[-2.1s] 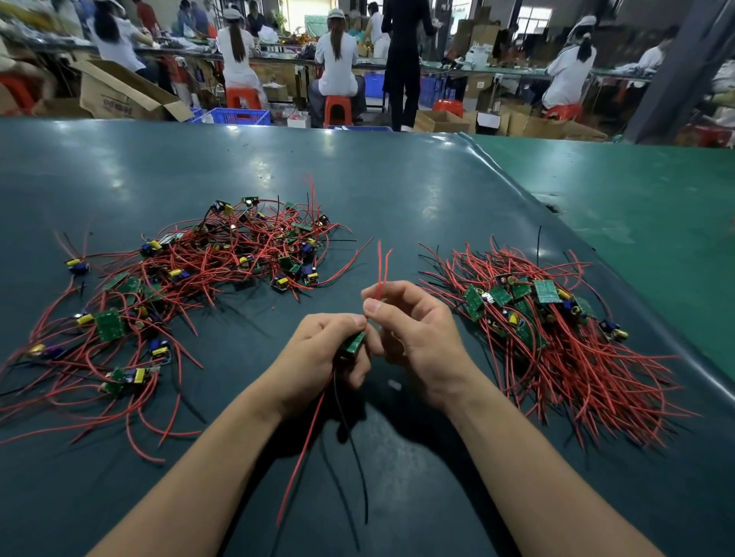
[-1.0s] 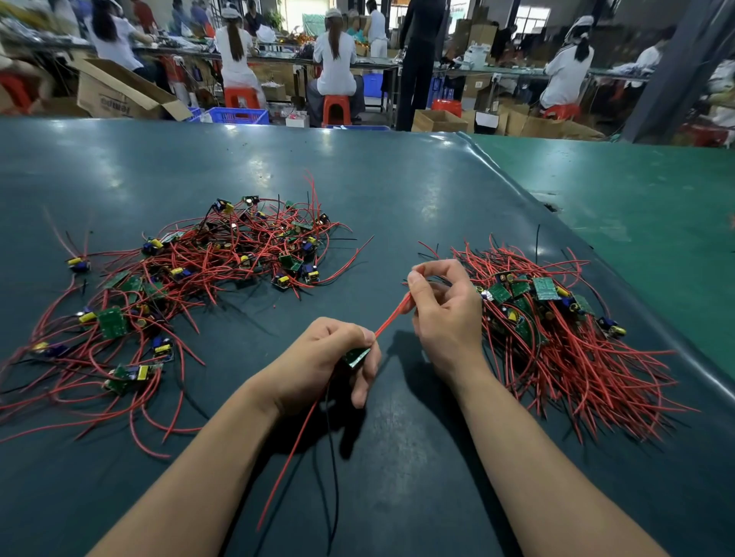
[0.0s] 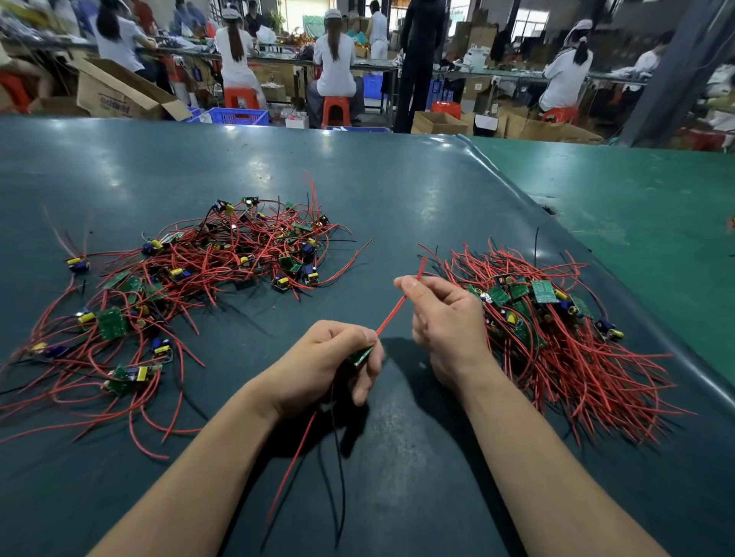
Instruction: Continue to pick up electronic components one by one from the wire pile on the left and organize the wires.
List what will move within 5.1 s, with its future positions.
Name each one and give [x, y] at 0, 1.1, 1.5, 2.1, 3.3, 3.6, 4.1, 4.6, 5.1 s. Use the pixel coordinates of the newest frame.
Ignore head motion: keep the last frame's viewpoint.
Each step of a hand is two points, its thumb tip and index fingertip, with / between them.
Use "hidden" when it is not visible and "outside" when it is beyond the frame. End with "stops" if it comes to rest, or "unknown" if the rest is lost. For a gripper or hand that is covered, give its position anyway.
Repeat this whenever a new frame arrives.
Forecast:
small green circuit board with red and black wires: [361, 356] [359, 307] hidden hidden hidden hidden hidden hidden hidden
small green circuit board with red and black wires: [281, 283] [281, 283] [281, 283] [281, 283] [328, 294] [340, 297] [371, 323] [362, 312] [356, 297]
left hand: [376, 331]/[378, 372] [347, 284]/[349, 294] [338, 281]/[346, 299] [278, 294]/[270, 264] [288, 300]/[281, 294] [352, 297]/[336, 282] [385, 337]/[371, 306] [354, 305]/[344, 292] [355, 306]/[346, 300]
right hand: [402, 280]/[397, 287] [357, 319]/[356, 290] [478, 295]/[496, 250] [393, 313]/[391, 310] [386, 321]/[383, 318] [372, 308]/[369, 317] [373, 311]/[364, 300] [370, 315]/[377, 307] [376, 304]/[374, 299]

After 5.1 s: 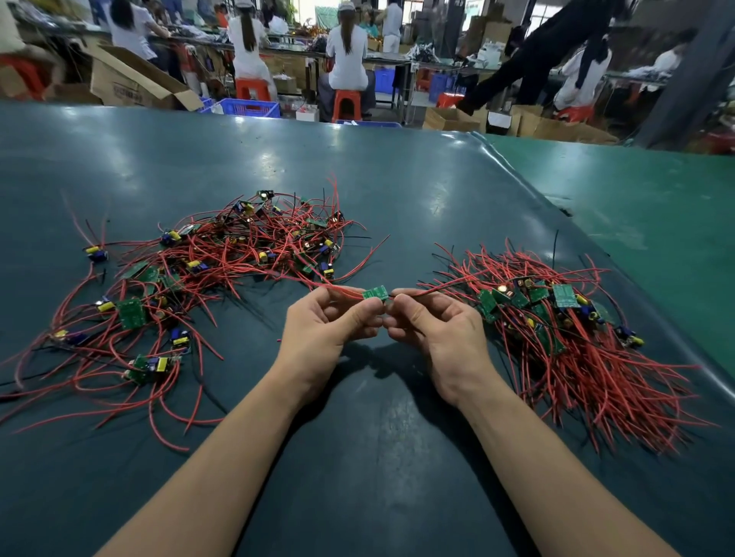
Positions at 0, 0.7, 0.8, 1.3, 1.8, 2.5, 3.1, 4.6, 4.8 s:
small green circuit board with red and black wires: [377, 295] [371, 294] [371, 296] [362, 290] [371, 298] [342, 279] [363, 315] [379, 307] [380, 317]
left hand: [377, 305]/[366, 297] [375, 305]/[360, 299] [378, 306]/[358, 301] [365, 301]/[351, 293] [376, 309]/[359, 302] [343, 290]/[332, 274] [384, 304]/[368, 305] [386, 307]/[387, 316] [375, 303]/[384, 307]
right hand: [396, 302]/[394, 298] [461, 271]/[467, 283] [471, 272]/[478, 289] [486, 275]/[488, 305] [395, 295]/[386, 298] [461, 271]/[445, 283] [397, 297]/[375, 317] [474, 264]/[451, 284] [392, 296]/[378, 340]

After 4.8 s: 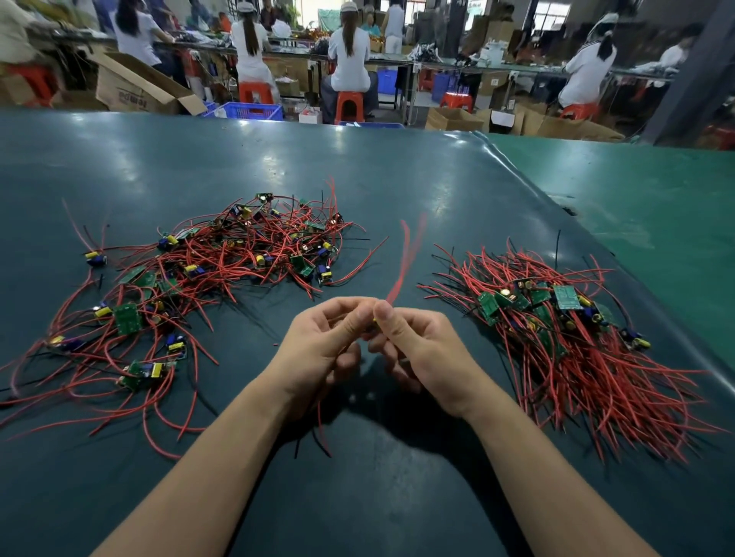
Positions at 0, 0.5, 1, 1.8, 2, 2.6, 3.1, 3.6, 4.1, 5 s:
small green circuit board with red and black wires: [374, 322] [505, 295] [533, 295] stops
small blue and yellow circuit board with red and black wires: hidden hidden hidden hidden [293, 250] [395, 315] [420, 282] [374, 300] [377, 308] [367, 298]
left hand: [369, 307]/[380, 310] [357, 305]/[358, 316] [323, 290]/[325, 297] [294, 283]/[290, 269] [290, 278]/[296, 256] [406, 339]/[392, 337] [318, 284]/[306, 279] [370, 306]/[379, 295] [371, 301]/[378, 310] [361, 295]/[368, 293]
right hand: [386, 300]/[373, 345] [442, 271]/[439, 297] [489, 270]/[467, 278] [408, 288]/[395, 306] [406, 289]/[395, 306] [397, 294]/[392, 299] [440, 273]/[448, 273] [387, 305]/[405, 302] [398, 306]/[390, 294] [482, 265]/[474, 285]

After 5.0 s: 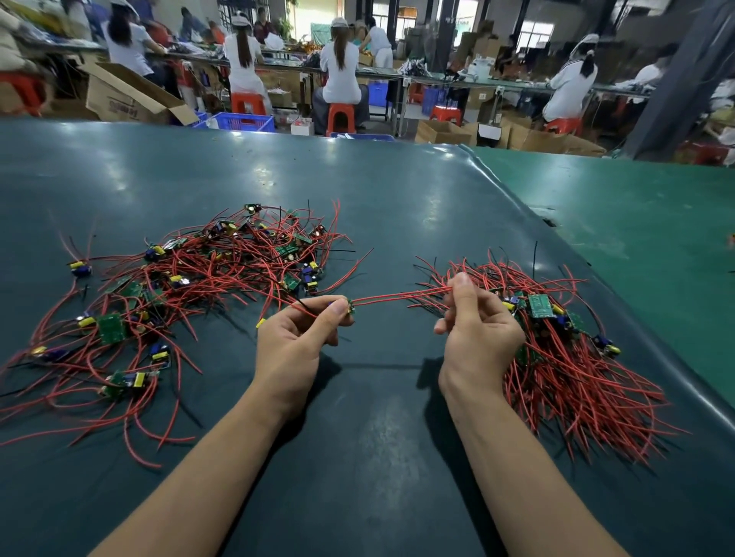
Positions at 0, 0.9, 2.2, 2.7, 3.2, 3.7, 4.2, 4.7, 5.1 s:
small blue and yellow circuit board with red and black wires: [348, 307] [355, 308] [374, 340] [374, 354] [367, 342] [374, 363] [344, 313] [355, 300] [357, 307]
left hand: [342, 304]/[349, 302] [349, 309]/[352, 302] [378, 332]/[382, 342] [386, 344]/[378, 355] [369, 330]/[370, 340] [385, 354]/[377, 364] [350, 303]/[343, 308] [362, 317]/[353, 299] [368, 325]/[358, 304]
right hand: [459, 275]/[451, 294] [414, 286]/[413, 300] [373, 318]/[366, 320] [404, 294]/[408, 313] [384, 301]/[366, 325] [422, 289]/[427, 307] [409, 291]/[400, 294] [372, 305]/[362, 295] [440, 277]/[430, 280]

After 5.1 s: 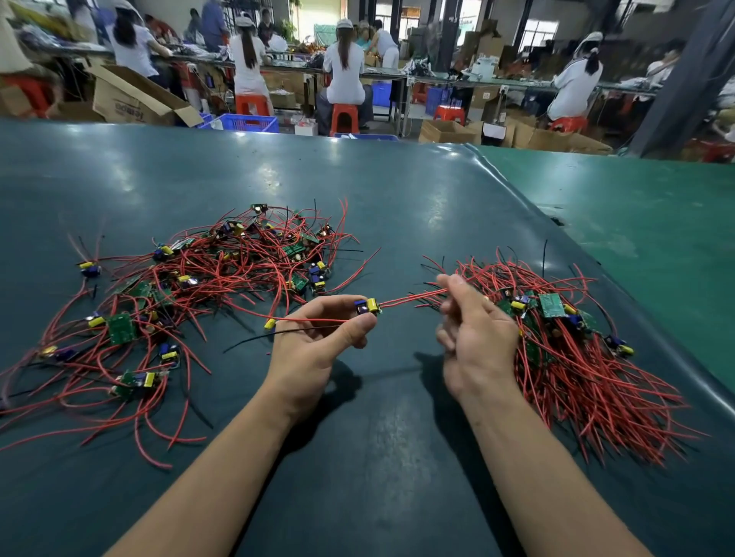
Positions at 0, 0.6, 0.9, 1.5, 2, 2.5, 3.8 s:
small blue and yellow circuit board with red and black wires: [367, 307] [365, 313] [392, 301] [484, 305] stops
small blue and yellow circuit board with red and black wires: [272, 326] [272, 326] [272, 326] [306, 313] [337, 301] [375, 319] [372, 323]
left hand: [378, 325]/[368, 304] [363, 316]/[354, 317] [382, 321]/[360, 332] [294, 314]/[273, 299] [345, 301]/[327, 277] [374, 317]/[378, 319] [379, 315]/[369, 328]
right hand: [450, 276]/[440, 279] [346, 337]/[351, 299] [382, 309]/[375, 306] [458, 283]/[429, 306] [354, 333]/[346, 321] [382, 311]/[371, 316] [396, 299]/[391, 301]

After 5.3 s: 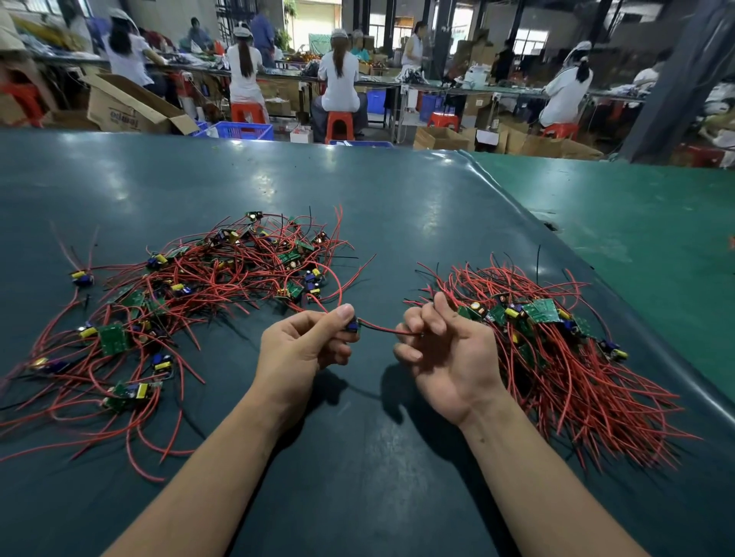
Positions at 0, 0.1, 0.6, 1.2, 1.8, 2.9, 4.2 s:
small blue and yellow circuit board with red and black wires: [350, 324] [349, 321] [359, 327] [368, 335] [359, 321] [368, 330] [329, 321]
left hand: [349, 310]/[353, 324] [347, 308]/[349, 322] [362, 316]/[357, 328] [377, 332]/[366, 334] [355, 312]/[356, 323] [366, 320]/[365, 334] [352, 301]/[326, 313]
right hand: [432, 291]/[435, 327] [432, 285]/[401, 312] [403, 308]/[383, 319] [397, 309]/[383, 323] [451, 289]/[437, 291] [391, 306]/[388, 312] [384, 309]/[371, 323]

